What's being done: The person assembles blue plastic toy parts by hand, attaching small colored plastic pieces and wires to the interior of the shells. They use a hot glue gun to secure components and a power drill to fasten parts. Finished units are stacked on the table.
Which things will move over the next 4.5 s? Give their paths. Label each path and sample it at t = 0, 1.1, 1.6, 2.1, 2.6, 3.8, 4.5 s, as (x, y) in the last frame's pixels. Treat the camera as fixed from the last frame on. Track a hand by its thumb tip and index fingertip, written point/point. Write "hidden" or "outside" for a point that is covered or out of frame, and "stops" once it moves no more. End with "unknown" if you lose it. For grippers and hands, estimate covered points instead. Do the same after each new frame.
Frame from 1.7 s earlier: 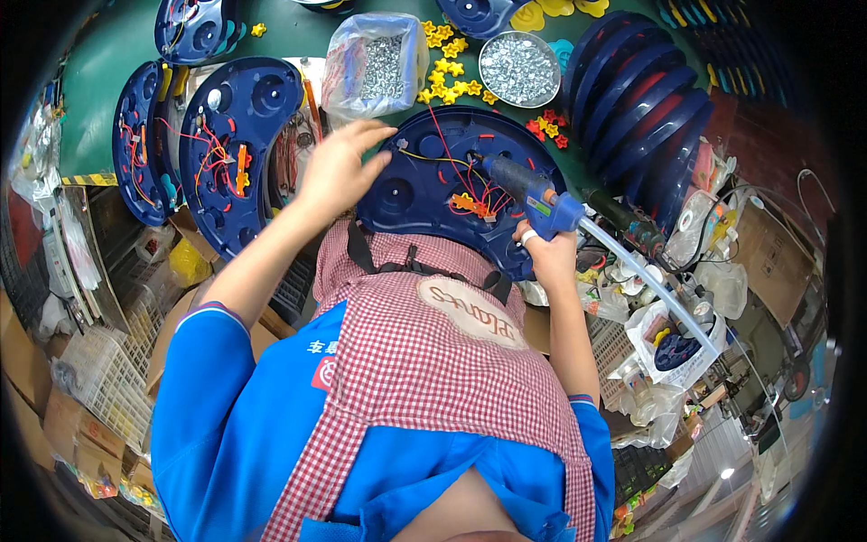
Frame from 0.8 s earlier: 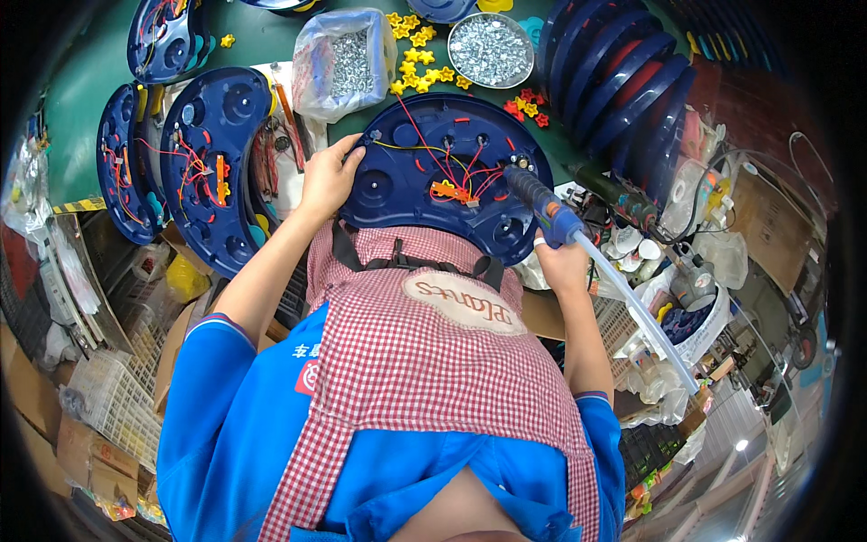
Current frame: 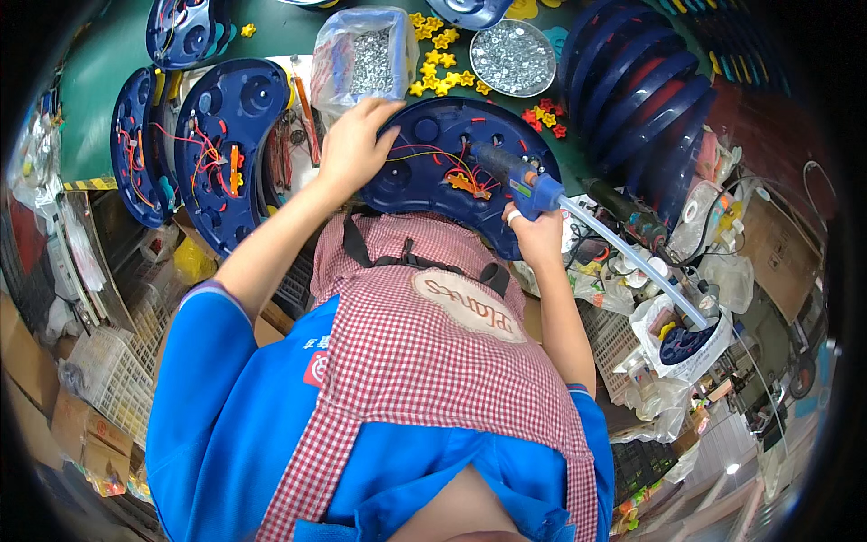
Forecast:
blue hot glue gun: (526, 182) (580, 206) (570, 194) (519, 158) (543, 161) (539, 169) (583, 313)
stack of blue wired toy shells: (140, 146) (140, 146) (129, 164) stops
left hand: (395, 123)/(399, 93) (388, 150)/(390, 127) (136, 216)/(132, 221) (414, 197)/(435, 178) (411, 192)/(433, 182) (412, 196)/(430, 182) (576, 304)/(583, 294)
right hand: (511, 205)/(523, 186) (558, 227)/(581, 204) (552, 223)/(564, 189) (508, 184)/(518, 164) (530, 185)/(540, 177) (533, 202)/(552, 186) (555, 324)/(573, 304)

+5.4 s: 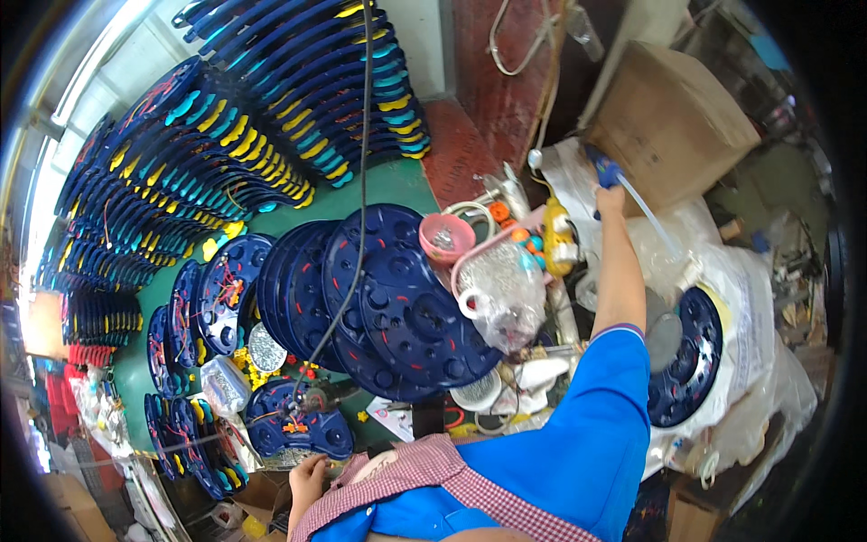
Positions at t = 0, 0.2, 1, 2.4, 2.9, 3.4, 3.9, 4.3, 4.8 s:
blue hot glue gun: (604, 171) (580, 192) (595, 219) hidden hidden hidden hidden hidden hidden
stack of blue wired toy shells: (203, 447) (203, 447) (203, 447) (212, 450) (203, 449) (177, 323) (234, 277) (241, 276) (193, 267)
left hand: (322, 463)/(325, 460) (322, 469)/(328, 465) (258, 413)/(263, 404) (242, 497)/(225, 492) (231, 490)/(226, 485) (182, 377)/(173, 356) (202, 325)/(197, 302) (202, 324)/(201, 299) (148, 313)/(153, 282)
right hand: (585, 183)/(600, 182) (584, 206)/(597, 199) (606, 228)/(616, 206) (235, 443)/(236, 430) (213, 447)/(220, 437) (193, 314)/(202, 316) (267, 289)/(269, 294) (267, 286)/(275, 286) (226, 267)/(225, 263)

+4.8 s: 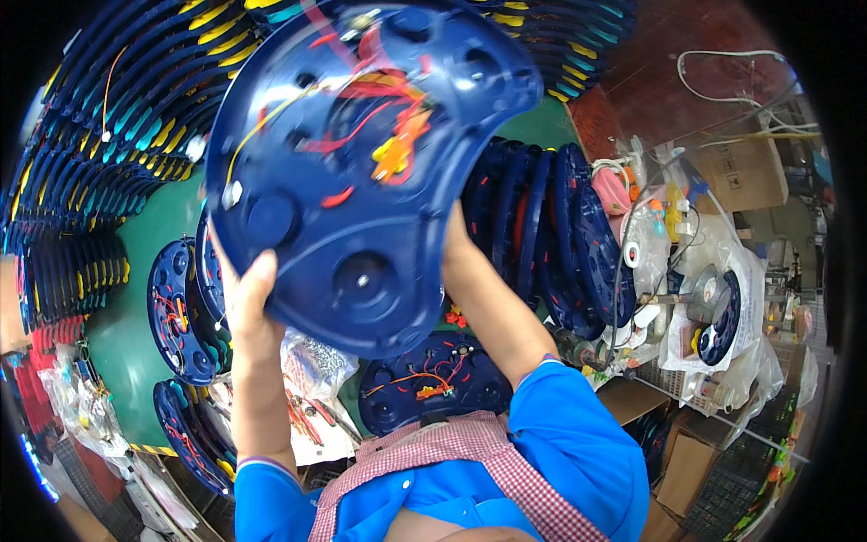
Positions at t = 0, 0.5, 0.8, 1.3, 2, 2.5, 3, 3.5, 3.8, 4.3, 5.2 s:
stack of blue wired toy shells: (368, 156) (616, 84) (618, 96) (578, 91) (565, 95) (559, 98) (569, 98) (541, 110) stops
stack of blue wired toy shells: hidden (537, 102) (542, 112) (514, 123) (514, 146) (510, 150) (519, 134) (512, 144) stops
stack of blue wired toy shells: (210, 271) (210, 271) (210, 271) (210, 271) (210, 271) (210, 271) (210, 271) (210, 271) (210, 271) (248, 245) (170, 306)
stack of blue wired toy shells: (180, 312) (180, 312) (180, 312) (180, 312) (180, 312) (180, 312) (180, 312) (180, 312) (180, 312) (199, 288) hidden
tall stack of unwired blue shells: (542, 230) (514, 225) (509, 231) (516, 258) stops
yellow plastic flower: hidden hidden hidden (548, 161) (520, 166) (501, 170) (515, 173) (478, 156) (437, 168) stops
left hand: (271, 252)/(245, 183) (456, 195)/(443, 161) (460, 198)/(453, 163) (466, 259)/(454, 212) (544, 189)/(555, 177) (505, 182)/(479, 181) (501, 176)/(506, 175) (463, 168)/(464, 163) (194, 308)/(177, 294) (220, 357)/(192, 360) (199, 368)/(172, 365)
right hand: (426, 167)/(395, 159) (614, 115)/(593, 98) (619, 122)/(602, 104) (586, 115)/(562, 107) (574, 125)/(559, 118) (572, 130)/(563, 122) (590, 120)/(606, 115) (580, 98)/(586, 73) (377, 164)/(361, 131) (285, 235)/(293, 225) (216, 283)/(232, 265)

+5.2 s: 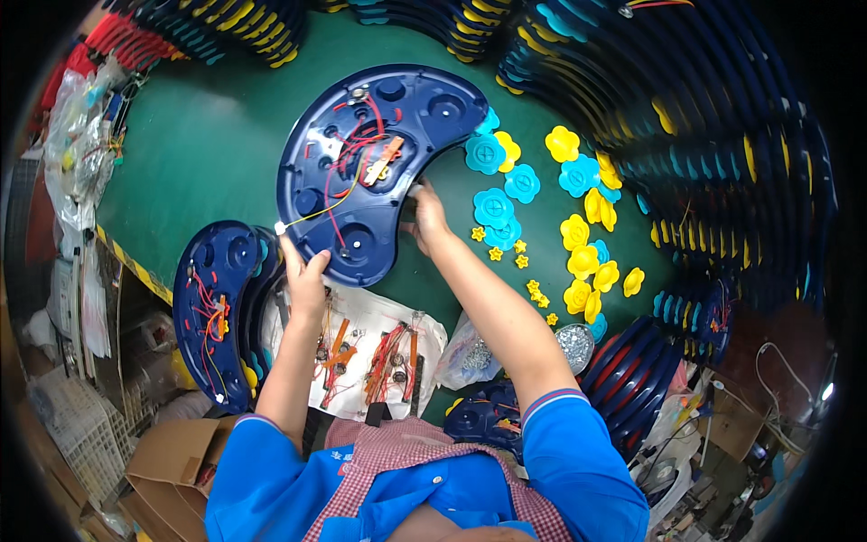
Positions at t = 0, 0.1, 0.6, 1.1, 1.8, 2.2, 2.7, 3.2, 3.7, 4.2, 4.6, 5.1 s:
stack of blue wired toy shells: (368, 163) (380, 156) (696, 341) (758, 338) (732, 334) (732, 334) (732, 334) (732, 334) (732, 334) (732, 334) (732, 334) hidden
stack of blue wired toy shells: (219, 312) (219, 312) (219, 312) (219, 312) (219, 312) (221, 309) (230, 322) (784, 364) (765, 331) (764, 333) (764, 333) hidden
bunch of mostly turquoise plastic flowers: (490, 149) (490, 149) (490, 149) (490, 149) (490, 149) (490, 149) (490, 149) (490, 149) (490, 149) (487, 140) (541, 230) (531, 267)
bunch of mostly yellow plastic flowers: (596, 187) (596, 187) (596, 187) (596, 187) (596, 187) (596, 187) (596, 187) (596, 187) (596, 187) (599, 189) (583, 256) (611, 321)
left hand: (326, 252)/(283, 214) (338, 258)/(293, 221) (539, 412)/(540, 317) (431, 384)/(435, 359) (203, 394)/(186, 388) (218, 358)/(201, 339) (204, 444)/(160, 388) (411, 405)/(405, 361) (425, 316)/(423, 290) (491, 138)/(478, 106) (545, 236)/(564, 208) (575, 386)/(581, 352)
right hand: (416, 184)/(431, 179) (400, 187)/(411, 174) (687, 344)/(688, 317) (741, 343)/(739, 324) (718, 302)/(719, 289) (269, 309)/(281, 293) (297, 291)/(299, 257) (786, 393)/(789, 373) (766, 346)/(765, 333) (599, 196)/(606, 178) (584, 255)/(589, 230) (626, 424)/(632, 415)

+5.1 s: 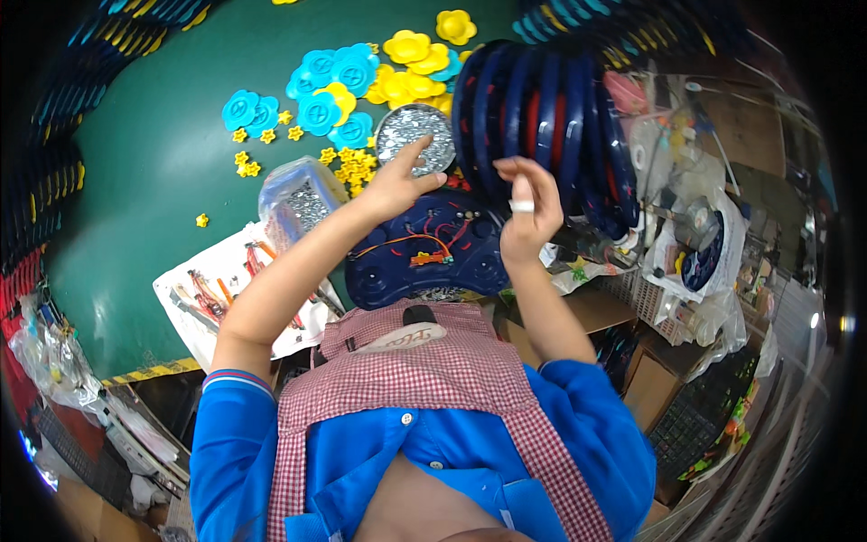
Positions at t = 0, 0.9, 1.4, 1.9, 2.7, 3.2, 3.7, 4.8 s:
blue wired toy shell: (427, 248) (427, 248) (427, 248) (427, 248) (416, 248) (414, 230) (385, 241) hidden
tall stack of unwired blue shells: (542, 129) (539, 115) (448, 91) (436, 83) (400, 25) stops
left hand: (438, 171)/(423, 132) (475, 172)/(447, 133) (325, 181)/(310, 134) (298, 182)/(295, 142) (290, 153)/(279, 124) (348, 279)/(326, 258) (278, 297)/(265, 271) unknown
right hand: (524, 172)/(525, 153) (583, 143)/(608, 118) (494, 120)/(520, 84) (437, 133)/(440, 112) (483, 255)/(481, 246) (498, 249)/(503, 239) (505, 250)/(496, 227) (639, 265)/(642, 262)

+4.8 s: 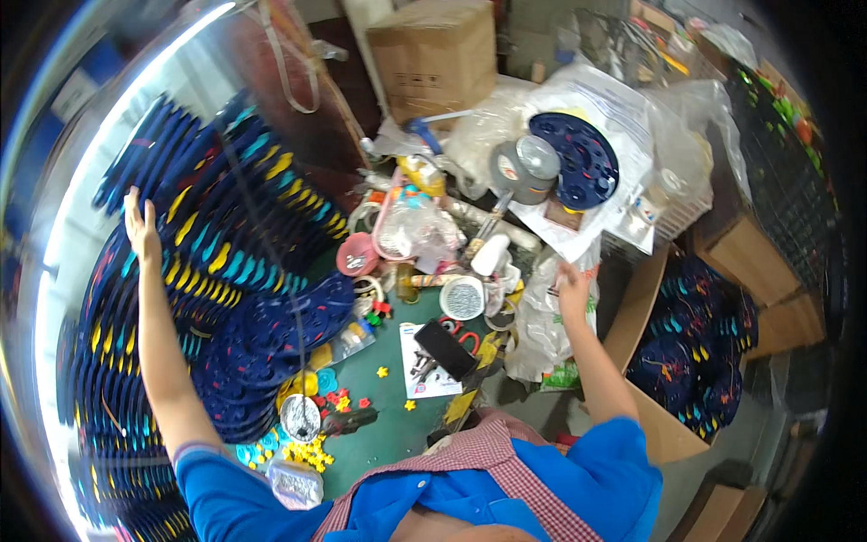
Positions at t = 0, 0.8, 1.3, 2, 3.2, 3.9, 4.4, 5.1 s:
unwired blue toy shell: (580, 160) (557, 181) (410, 455) (366, 450) stops
stool with bamboo seat mat: hidden hidden (545, 507) (572, 488) (520, 468) (483, 422) hidden hidden
black smartphone: (446, 350) (446, 350) (446, 350) (446, 350) (446, 350) (446, 350) (440, 330) (476, 336)
left hand: (141, 208)/(128, 202) (179, 311)/(173, 290) (316, 521)/(312, 506) (413, 536)/(417, 522) (405, 525)/(420, 515) (404, 518)/(418, 507) (400, 513)/(412, 500) (410, 519)/(415, 505)
right hand: (558, 273)/(559, 265) (622, 237)/(620, 227) (485, 422)/(481, 409) (535, 497)/(537, 496) (459, 476)/(460, 473) (485, 421)/(495, 421) (449, 347)/(464, 319) (471, 341)/(486, 311)

